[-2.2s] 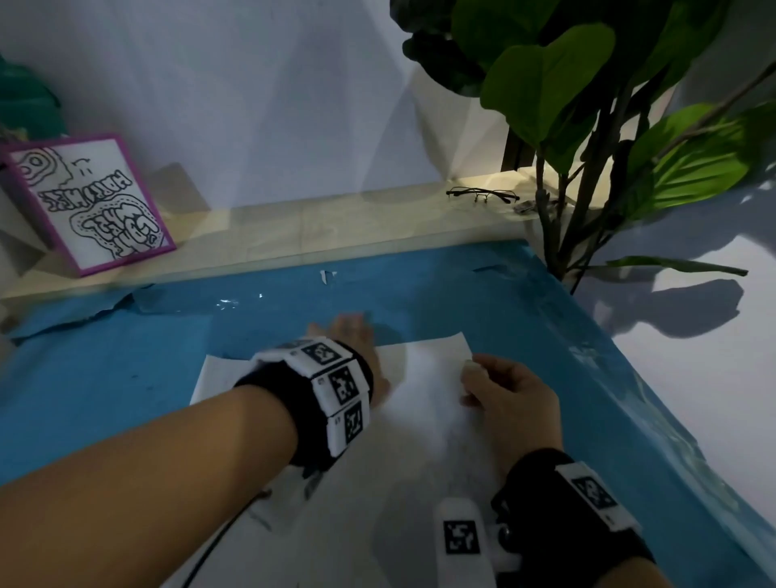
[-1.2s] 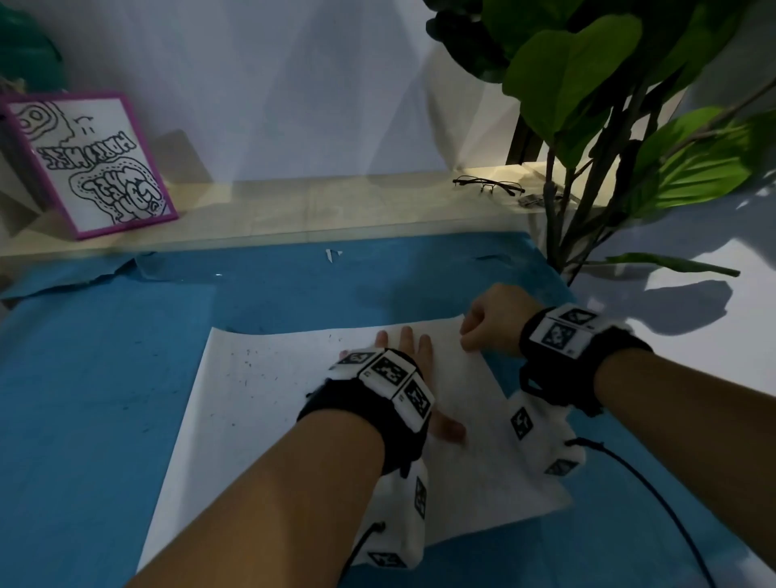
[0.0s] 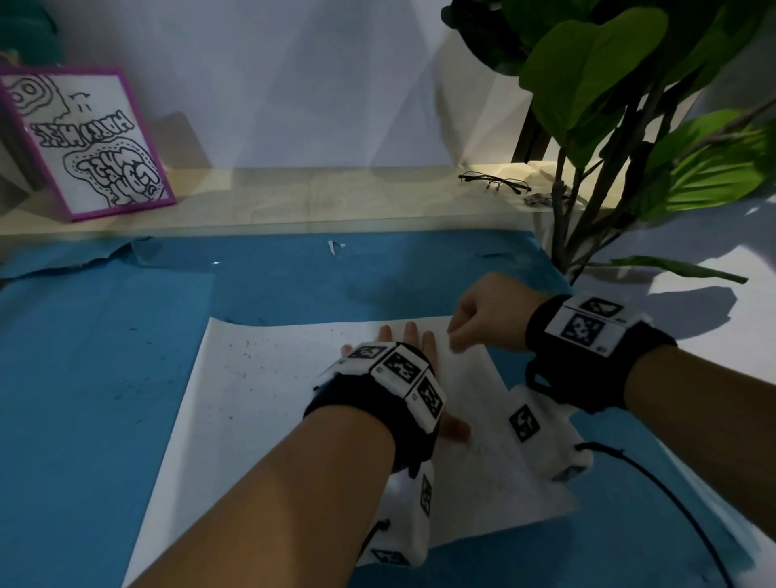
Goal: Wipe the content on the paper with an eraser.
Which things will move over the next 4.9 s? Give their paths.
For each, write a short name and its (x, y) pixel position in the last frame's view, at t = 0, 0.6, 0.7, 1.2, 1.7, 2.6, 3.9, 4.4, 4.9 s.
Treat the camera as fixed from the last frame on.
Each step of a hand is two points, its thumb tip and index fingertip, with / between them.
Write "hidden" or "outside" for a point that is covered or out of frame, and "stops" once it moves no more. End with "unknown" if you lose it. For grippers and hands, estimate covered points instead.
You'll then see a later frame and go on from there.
small white eraser: (452, 348) (477, 341) (455, 342) (452, 378) (483, 345) (513, 355) (456, 409) (453, 398) (461, 394)
left hand: (466, 433)/(427, 328) (466, 432)/(411, 324) (465, 429)/(412, 325) (464, 426)/(411, 325) (465, 431)/(412, 325) (473, 423)/(465, 339) (453, 476)/(444, 349) stops
right hand: (449, 347)/(452, 345) (465, 340)/(475, 336) (449, 340)/(458, 336) (448, 375)/(455, 368) (472, 334)/(482, 340) (516, 352)/(515, 352) (453, 400)/(462, 401) (446, 395)/(458, 395) (451, 391)/(463, 387)

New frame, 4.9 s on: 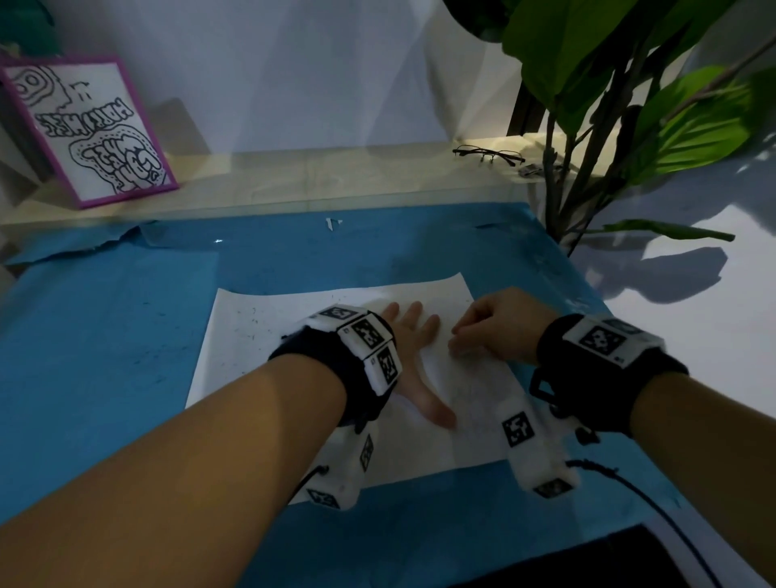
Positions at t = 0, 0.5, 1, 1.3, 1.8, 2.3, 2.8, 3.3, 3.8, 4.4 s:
small white eraser: (453, 350) (459, 367) (466, 367) (466, 363) (454, 364) (480, 313) (506, 321) (470, 326) (451, 321) (475, 326)
left hand: (449, 424)/(438, 313) (449, 421)/(440, 312) (448, 422)/(439, 313) (447, 422)/(438, 312) (446, 421)/(438, 312) (447, 421)/(438, 312) (455, 367)/(458, 327) (469, 391)/(432, 304) (467, 389)/(422, 294) (470, 392)/(419, 296)
right hand: (445, 348)/(455, 344) (449, 361)/(457, 357) (457, 365)/(467, 365) (457, 361)/(465, 361) (445, 359)/(450, 354) (476, 313)/(483, 317) (510, 316)/(507, 314) (468, 318)/(469, 316) (447, 315)/(456, 317) (468, 326)/(479, 326)

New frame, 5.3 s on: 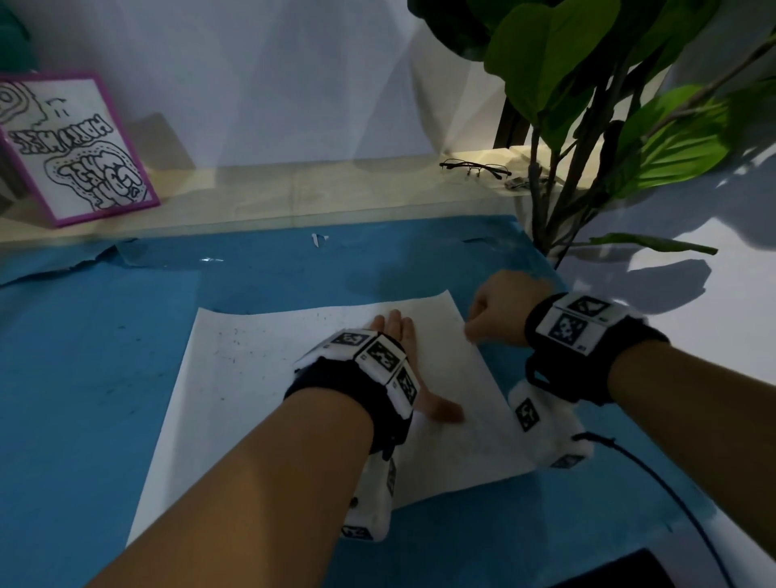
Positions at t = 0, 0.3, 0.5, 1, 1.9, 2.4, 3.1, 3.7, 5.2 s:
small white eraser: (469, 336) (479, 337) (431, 347) (444, 361) (461, 345) (490, 317) (495, 331) (479, 335) (439, 402)
left hand: (458, 414)/(408, 312) (458, 414)/(407, 312) (460, 416)/(408, 314) (458, 413)/(408, 312) (461, 415)/(408, 313) (464, 413)/(427, 322) (431, 331)/(426, 297) (445, 411)/(435, 337) (433, 463)/(429, 341)
right hand: (457, 333)/(472, 338) (471, 340)/(483, 342) (430, 348)/(437, 347) (438, 360)/(444, 361) (449, 347)/(463, 347) (492, 317)/(494, 331) (498, 328)/(497, 335) (482, 335)/(479, 335) (440, 394)/(443, 397)

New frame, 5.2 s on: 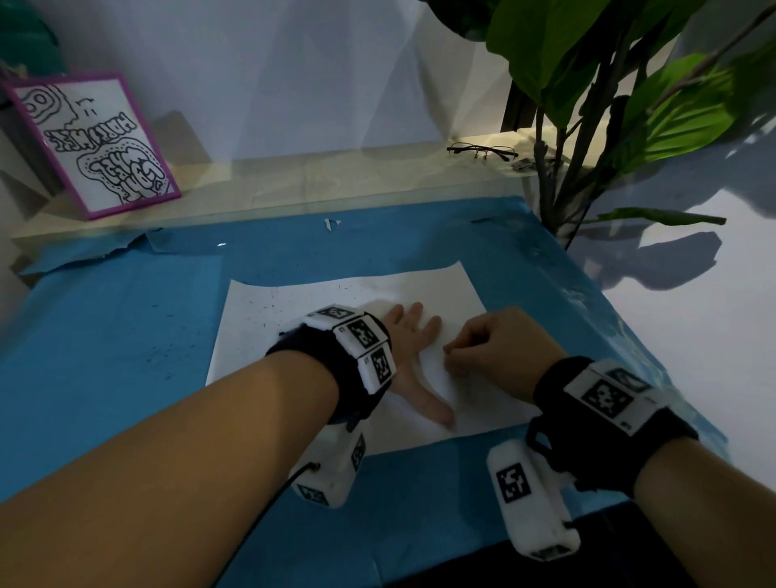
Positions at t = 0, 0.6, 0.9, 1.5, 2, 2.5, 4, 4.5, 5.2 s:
small white eraser: (449, 366) (447, 382) (450, 385) (429, 387) (425, 389) (474, 326) (452, 379) (452, 375) (450, 390)
left hand: (445, 421)/(439, 314) (416, 366)/(429, 321) (416, 364)/(430, 321) (416, 367)/(430, 322) (416, 367)/(428, 323) (368, 346)/(344, 311) (442, 417)/(451, 334) (443, 420)/(451, 335) (437, 427)/(450, 334)
right hand: (449, 360)/(452, 362) (443, 372)/(452, 378) (445, 373)/(452, 378) (423, 381)/(430, 382) (417, 387)/(425, 387) (471, 326)/(468, 322) (444, 373)/(452, 371) (451, 371)/(460, 371) (443, 387)/(451, 385)

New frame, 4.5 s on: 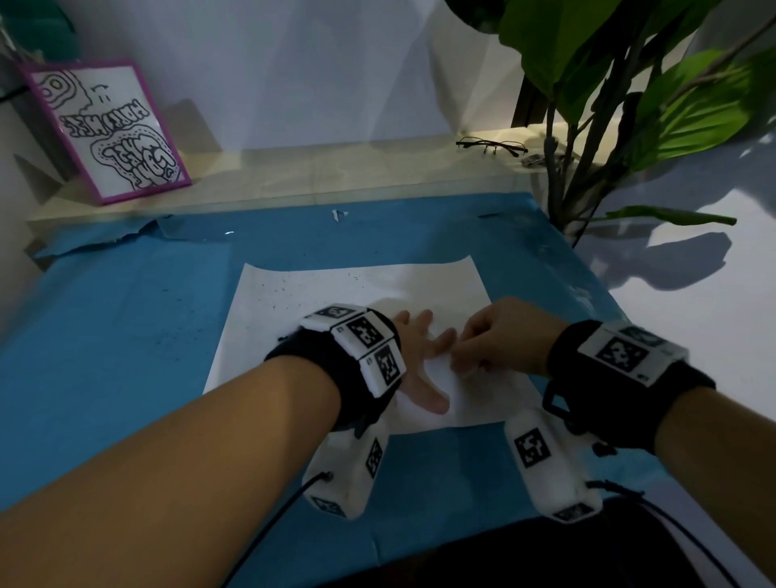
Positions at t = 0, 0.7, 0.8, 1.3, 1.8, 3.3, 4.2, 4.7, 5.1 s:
small white eraser: (455, 366) (451, 380) (457, 400) (454, 380) (461, 378) (474, 329) (495, 329) (476, 336) (466, 354)
left hand: (444, 409)/(454, 327) (438, 416)/(453, 326) (437, 418)/(452, 324) (438, 416)/(454, 325) (437, 417)/(453, 324) (440, 415)/(447, 323) (505, 445)/(520, 401) (457, 405)/(468, 321) (460, 411)/(468, 320)
right hand: (453, 362)/(462, 362) (445, 377)/(453, 375) (443, 392)/(452, 387) (444, 384)/(453, 383) (451, 380)/(459, 377) (467, 332)/(475, 331) (492, 328)/(494, 334) (475, 334)/(479, 334) (463, 355)/(472, 357)

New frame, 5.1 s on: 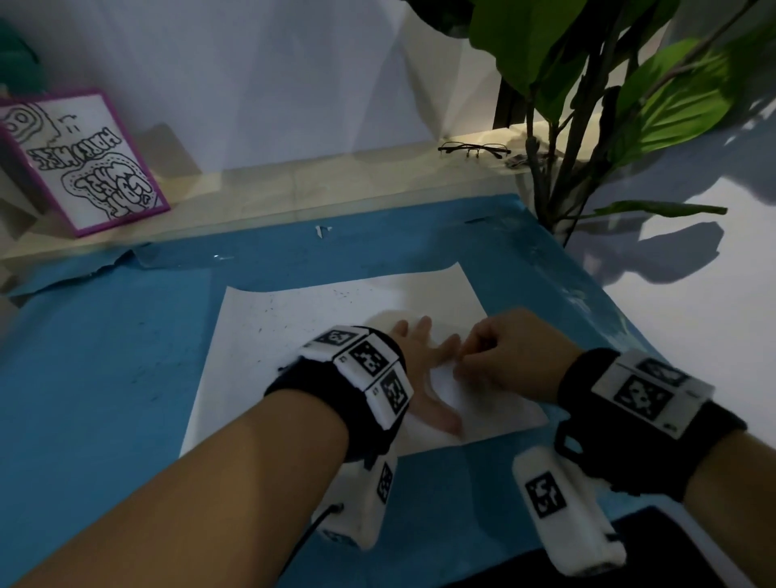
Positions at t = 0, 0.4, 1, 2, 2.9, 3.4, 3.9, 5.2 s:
small white eraser: (460, 370) (466, 372) (471, 367) (477, 373) (477, 404) (472, 411) (455, 396) (529, 312)
left hand: (458, 432)/(460, 332) (456, 429)/(462, 333) (456, 427)/(461, 330) (454, 425)/(460, 330) (459, 424)/(458, 327) (460, 423)/(458, 325) (460, 423)/(459, 331) (445, 379)/(454, 336)
right hand: (457, 371)/(465, 373) (459, 366)/(464, 367) (466, 362)/(471, 360) (470, 375)/(473, 372) (474, 399)/(481, 396) (473, 402)/(478, 398) (453, 384)/(463, 383) (532, 310)/(537, 311)

